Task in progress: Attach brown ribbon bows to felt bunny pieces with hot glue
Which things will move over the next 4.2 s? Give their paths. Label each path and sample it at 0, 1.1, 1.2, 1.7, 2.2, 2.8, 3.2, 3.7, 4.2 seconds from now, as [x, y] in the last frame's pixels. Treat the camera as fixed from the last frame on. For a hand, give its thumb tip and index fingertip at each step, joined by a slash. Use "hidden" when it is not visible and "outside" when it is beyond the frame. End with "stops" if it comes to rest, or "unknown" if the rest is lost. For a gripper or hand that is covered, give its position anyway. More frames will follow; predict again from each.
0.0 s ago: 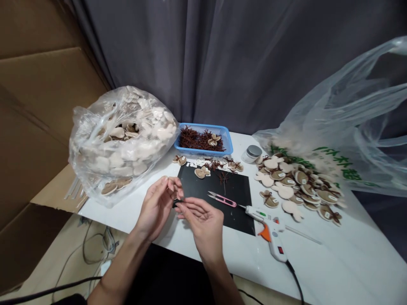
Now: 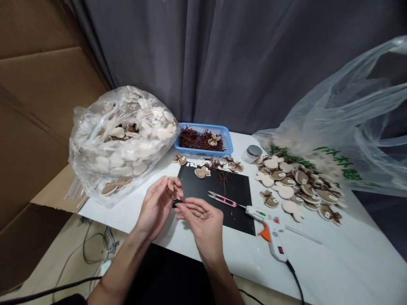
left hand: [171, 178]/[172, 191] [194, 200]/[201, 192] [194, 201]/[202, 193] [197, 201]/[199, 201] [174, 180]/[171, 198] [158, 180]/[146, 199] [156, 185]/[155, 189] [137, 174]/[138, 192] [153, 177]/[156, 179]
right hand: [179, 205]/[182, 201] [208, 192]/[202, 183] [212, 193]/[204, 182] [215, 198]/[208, 182] [243, 191]/[221, 185] [240, 195]/[228, 191] [218, 204]/[212, 203] [212, 211]/[207, 213] [210, 208]/[204, 211]

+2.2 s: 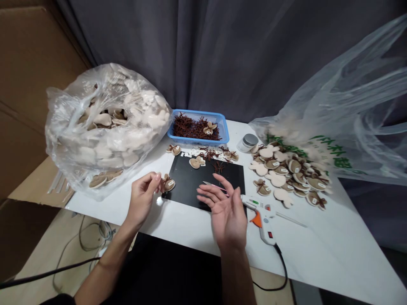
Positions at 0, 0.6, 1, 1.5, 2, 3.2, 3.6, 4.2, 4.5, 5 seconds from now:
felt bunny with brown bow: [168, 184] [168, 184] [168, 184] [168, 184] [168, 184] [165, 179] [167, 180] [198, 189] [212, 204] [284, 187]
left hand: [165, 173]/[163, 192] [147, 173]/[135, 193] [145, 178]/[145, 182] [124, 167]/[127, 186] [143, 169]/[146, 172] [168, 185]/[158, 166] [169, 186]/[163, 168] [198, 197]/[197, 174] [207, 210]/[212, 185] [199, 186]/[200, 186]
right hand: [237, 183]/[215, 176] [234, 187]/[222, 182] [212, 195]/[205, 194] [205, 203]/[200, 203] [204, 200]/[197, 202] [204, 197]/[200, 199] [203, 197]/[200, 200] [227, 198]/[214, 195] [216, 204]/[213, 203] [294, 177]/[292, 185]

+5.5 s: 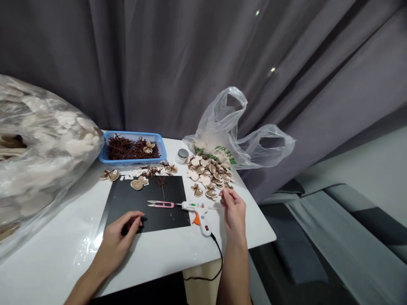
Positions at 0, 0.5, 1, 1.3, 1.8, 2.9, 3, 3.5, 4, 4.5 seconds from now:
left hand: [142, 219]/[144, 218] [156, 227]/[159, 222] [161, 235]/[153, 252] [154, 232]/[145, 251] [151, 224]/[140, 246] [160, 231]/[164, 221] [163, 233]/[169, 222] [146, 232]/[149, 235] [96, 216]/[86, 238] [77, 219]/[74, 206]
right hand: [223, 188]/[221, 192] [194, 206]/[181, 212] [200, 209]/[199, 226] [212, 193]/[212, 196] [211, 192]/[212, 196] [187, 213]/[181, 232] [171, 220]/[166, 240] [166, 222]/[143, 247] [177, 228]/[178, 231] [197, 227]/[195, 235]

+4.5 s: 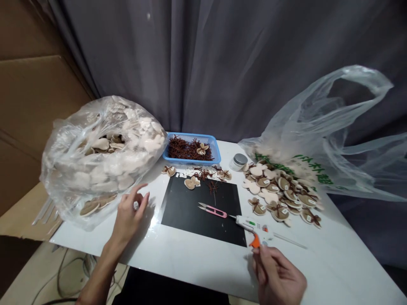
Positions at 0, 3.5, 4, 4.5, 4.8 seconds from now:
bunch of felt bunny pieces: hidden hidden hidden [161, 202] [151, 202]
right hand: [259, 244]/[254, 250] [254, 224]/[255, 224] [250, 238]/[259, 238] [250, 242]/[267, 236] [188, 235]/[189, 220]

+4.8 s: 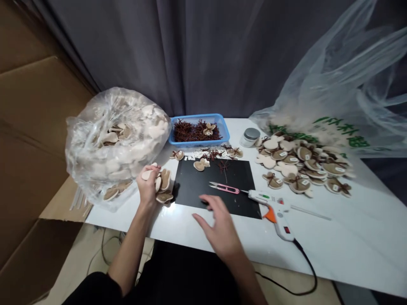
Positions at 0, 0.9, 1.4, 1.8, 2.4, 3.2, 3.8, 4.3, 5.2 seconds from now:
bunch of felt bunny pieces: [160, 184] [138, 197] [144, 194] stops
plain brown felt bunny piece: hidden [163, 196] [168, 196] [168, 197] [190, 200] [191, 197] [183, 192] [179, 191] [173, 185]
plain brown felt bunny piece: hidden [169, 205] [175, 205] [175, 206] [200, 214] [205, 201] [196, 196] [195, 196] [199, 199]
left hand: [159, 168]/[156, 172] [136, 198]/[117, 183] [146, 191]/[124, 181] [133, 190]/[124, 180] [185, 207]/[188, 205] [183, 205]/[186, 205] [182, 202]/[188, 194] [180, 204]/[183, 198] [193, 206]/[201, 200]
right hand: [199, 210]/[199, 197] [163, 203]/[165, 186] [182, 202]/[180, 198] [170, 209]/[171, 192] [192, 214]/[203, 199] [203, 205]/[203, 194] [198, 202]/[195, 189] [195, 202]/[197, 191] [206, 207]/[200, 203]

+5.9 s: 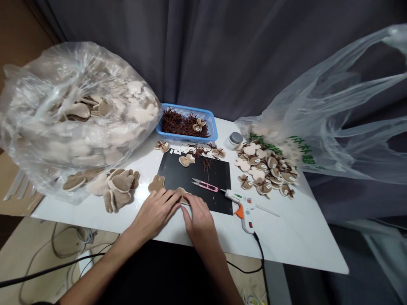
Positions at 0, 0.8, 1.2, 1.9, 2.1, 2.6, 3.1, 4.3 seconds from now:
right hand: [186, 205]/[180, 192] [190, 196]/[185, 197] [190, 199]/[185, 199] [186, 197]/[183, 200] [183, 199]/[181, 198] [183, 199]/[181, 204] [186, 197]/[193, 206] [186, 194]/[198, 204]

